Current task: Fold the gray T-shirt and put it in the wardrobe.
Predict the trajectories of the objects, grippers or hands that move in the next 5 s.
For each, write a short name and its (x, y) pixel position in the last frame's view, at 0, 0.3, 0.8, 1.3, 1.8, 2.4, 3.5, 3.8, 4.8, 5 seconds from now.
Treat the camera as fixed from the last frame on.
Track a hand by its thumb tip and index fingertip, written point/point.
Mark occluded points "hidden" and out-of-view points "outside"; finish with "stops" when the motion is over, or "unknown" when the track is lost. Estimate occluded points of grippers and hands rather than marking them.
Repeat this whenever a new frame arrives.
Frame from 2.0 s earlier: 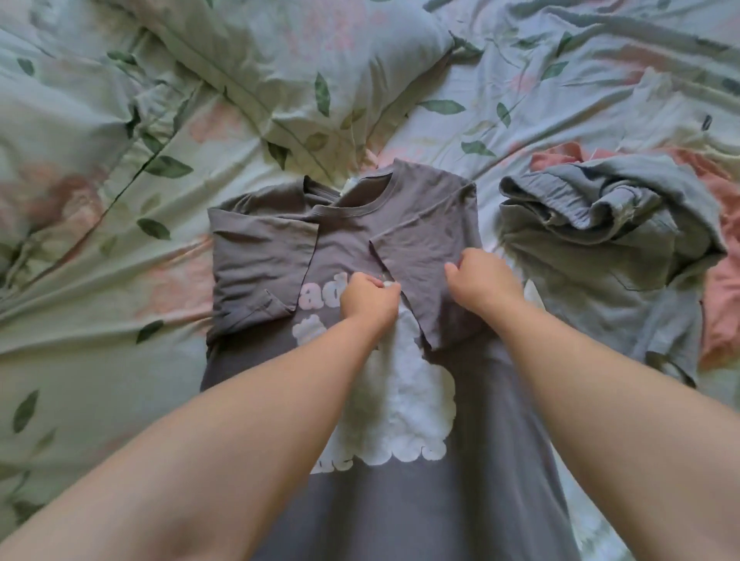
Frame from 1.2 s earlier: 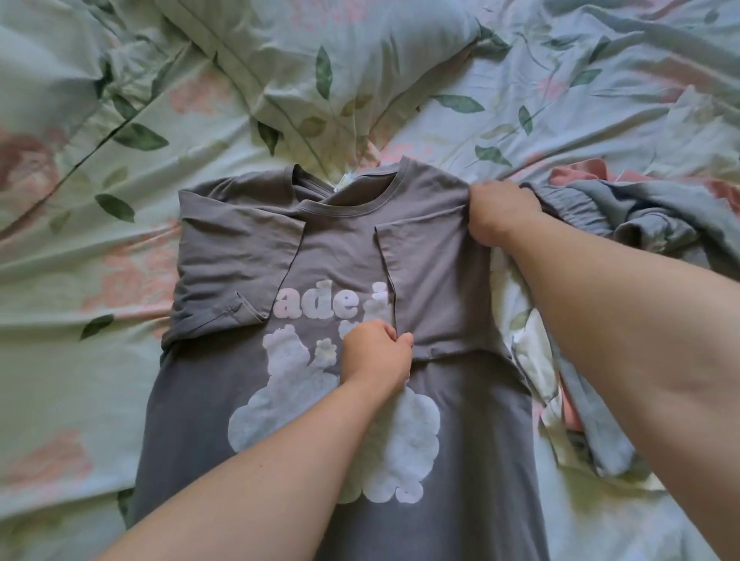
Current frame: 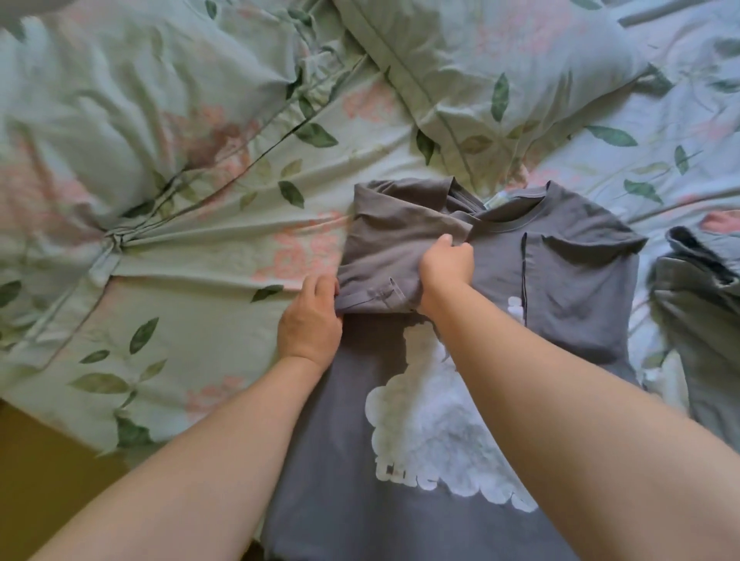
gray T-shirt with white print: (468, 376) (462, 384) (466, 386) (474, 394) (482, 390) (480, 386) (457, 364) (458, 363) (475, 366) (481, 363)
left hand: (329, 317)/(332, 294) (327, 330)/(333, 333) (341, 326)/(343, 330) (378, 213)/(389, 201) (388, 188)/(388, 191) (369, 182)/(375, 168) (422, 153)/(418, 153) (428, 162)/(410, 164) (427, 144)/(399, 167) (436, 105)/(403, 131)
right hand: (453, 239)/(456, 247) (454, 258)/(456, 268) (472, 282)/(476, 303) (427, 317)/(454, 329) (323, 315)/(321, 334) (407, 316)/(406, 349) (582, 183)/(577, 181) (573, 179)/(578, 188) (604, 183)/(629, 199) (650, 150)/(679, 168)

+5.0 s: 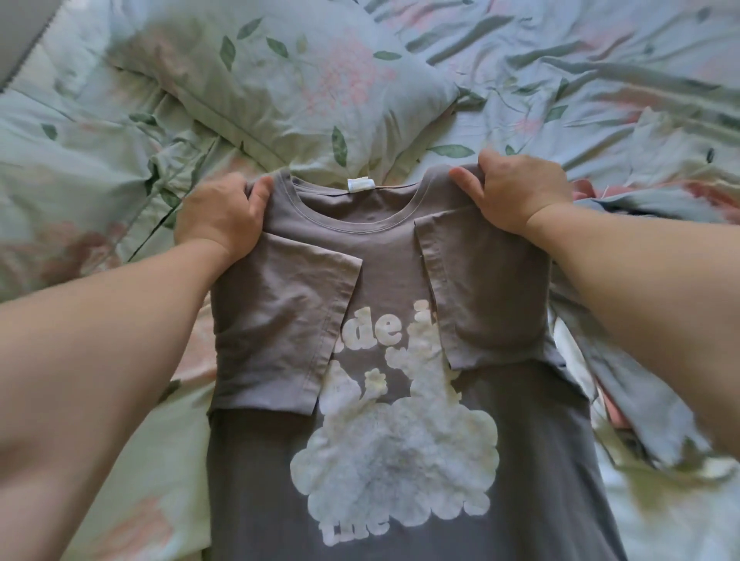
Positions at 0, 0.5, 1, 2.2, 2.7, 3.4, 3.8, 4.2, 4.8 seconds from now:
gray T-shirt with white print: (387, 393) (375, 389) (405, 519) (399, 509) (402, 508) (412, 516) (404, 497) (447, 507) (504, 511)
left hand: (266, 173)/(246, 202) (223, 119)/(206, 162) (238, 360)/(219, 380) outside outside outside (302, 556)/(256, 525) (490, 432)/(472, 395) (527, 338)/(502, 331)
right hand: (455, 165)/(488, 171) (463, 116)/(501, 128) (501, 325)/(540, 311) outside outside outside/(510, 555) (524, 515)/(527, 464) (555, 507)/(592, 499) (586, 529)/(579, 529)

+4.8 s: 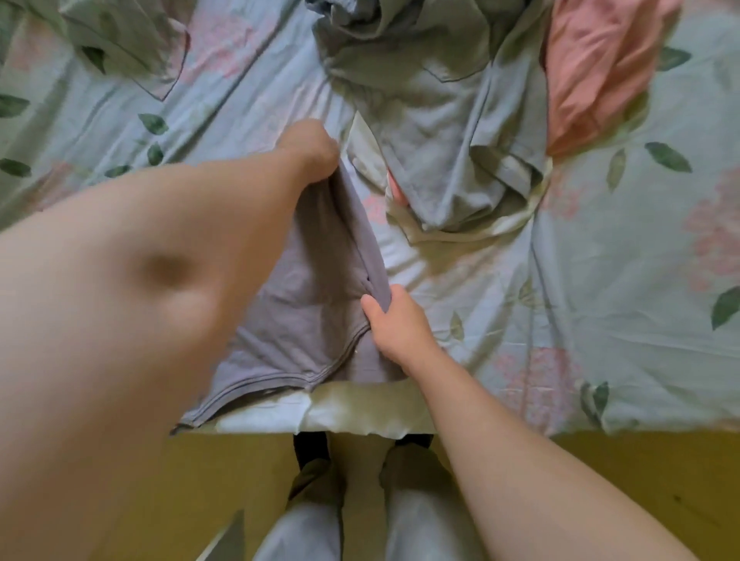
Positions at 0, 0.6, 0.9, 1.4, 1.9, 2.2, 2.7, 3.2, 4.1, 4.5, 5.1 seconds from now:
gray T-shirt with white print: (306, 295) (301, 287) (189, 306) (173, 312) (171, 319) (188, 312) (206, 316) (200, 314) (196, 305) (191, 307) (182, 311)
left hand: (326, 140)/(314, 142) (331, 74)/(327, 94) (224, 140)/(212, 120) (104, 235)/(103, 224) (100, 260)/(87, 257) (90, 263)/(98, 269) (92, 242)/(111, 258) (89, 233)/(108, 250) (180, 287)/(157, 256) (193, 409)/(187, 362) (126, 373)/(146, 340)
right hand: (366, 294)/(376, 300) (373, 273)/(394, 280) (205, 324)/(236, 329) (137, 383)/(131, 380) (149, 397)/(137, 395) (110, 345)/(139, 351) (185, 188)/(204, 193) (181, 176)/(223, 203) (192, 279)/(200, 237) (240, 373)/(242, 330) (281, 330)/(256, 300)

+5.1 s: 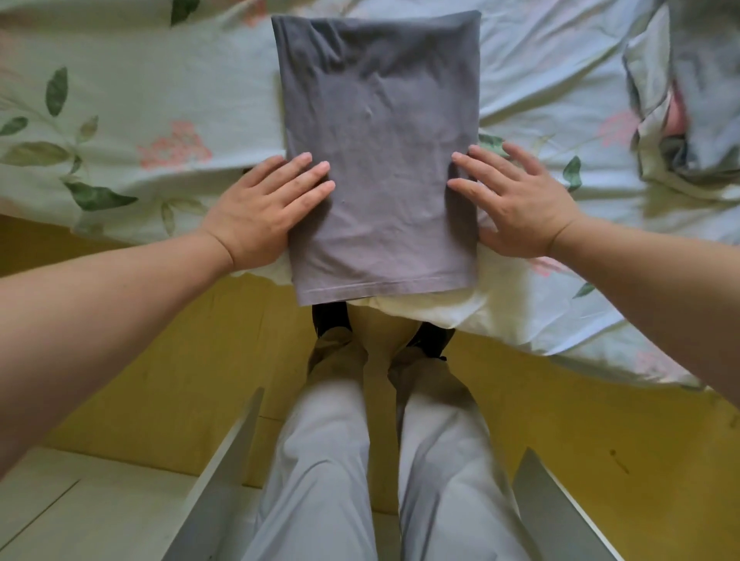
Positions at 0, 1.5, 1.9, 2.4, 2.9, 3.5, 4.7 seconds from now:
gray T-shirt with white print: (382, 160) (370, 89) (376, 81) (376, 86) (386, 72) outside hidden
left hand: (288, 209)/(324, 178) (290, 49)/(291, 65) (287, 23)/(281, 30) (293, 32)/(277, 50) (319, 14)/(313, 63) unknown
right hand: (485, 220)/(459, 178) (445, 6)/(448, 46) (465, 13)/(472, 43) (462, 19)/(475, 46) (478, 18)/(474, 85) unknown

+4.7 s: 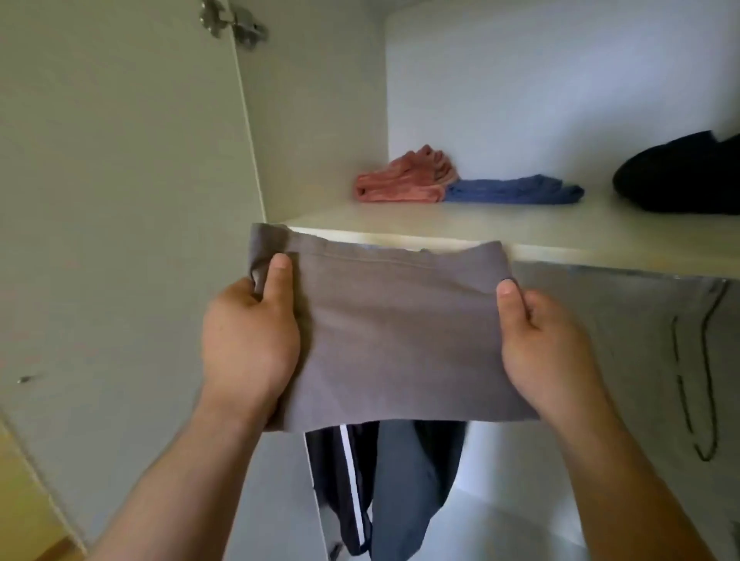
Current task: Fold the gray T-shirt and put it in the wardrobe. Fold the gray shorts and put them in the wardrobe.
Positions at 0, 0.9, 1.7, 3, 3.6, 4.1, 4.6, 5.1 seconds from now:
gray T-shirt with white print: (393, 333) (496, 209) (496, 204) hidden hidden hidden hidden hidden
left hand: (275, 253)/(277, 318) (515, 197)/(509, 207) (468, 181)/(467, 196) unknown
right hand: (508, 279)/(500, 322) (534, 198)/(535, 205) (529, 185)/(537, 197) outside outside unknown

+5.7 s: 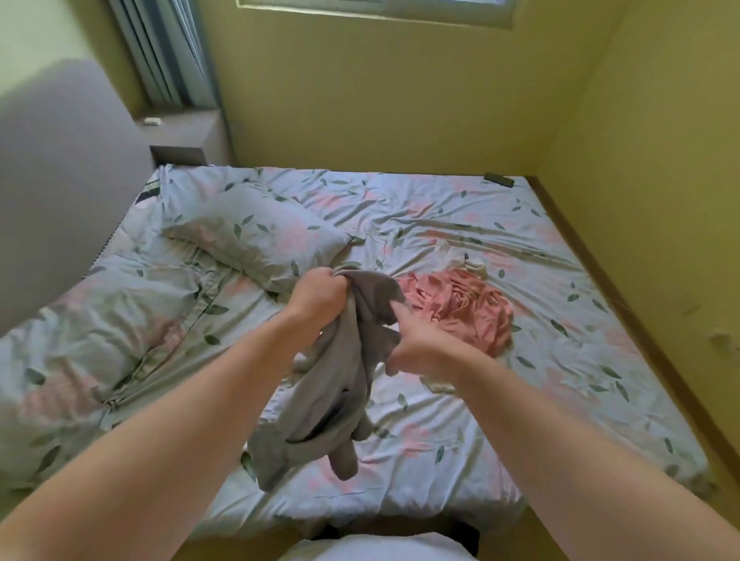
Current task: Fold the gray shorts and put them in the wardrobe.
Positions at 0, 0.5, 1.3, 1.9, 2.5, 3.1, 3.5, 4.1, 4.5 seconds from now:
gray shorts: (330, 376) (321, 338) (371, 340) (274, 423) (383, 454) (456, 423) (469, 428) (448, 414) (443, 362)
left hand: (341, 280)/(349, 295) (326, 271)/(318, 258) (327, 309)/(334, 312) (306, 334)/(332, 310) (277, 405)/(283, 400) (352, 531)/(367, 530) (348, 490)/(366, 480) (340, 283)/(336, 284) (352, 291)/(328, 290)
right hand: (385, 369)/(383, 306) (346, 304)/(335, 305) (419, 280)/(408, 290) (358, 329)/(373, 321) (453, 437)/(462, 430) (522, 407)/(504, 334) (569, 419)/(556, 342) (550, 358)/(561, 327) (554, 336)/(588, 322)

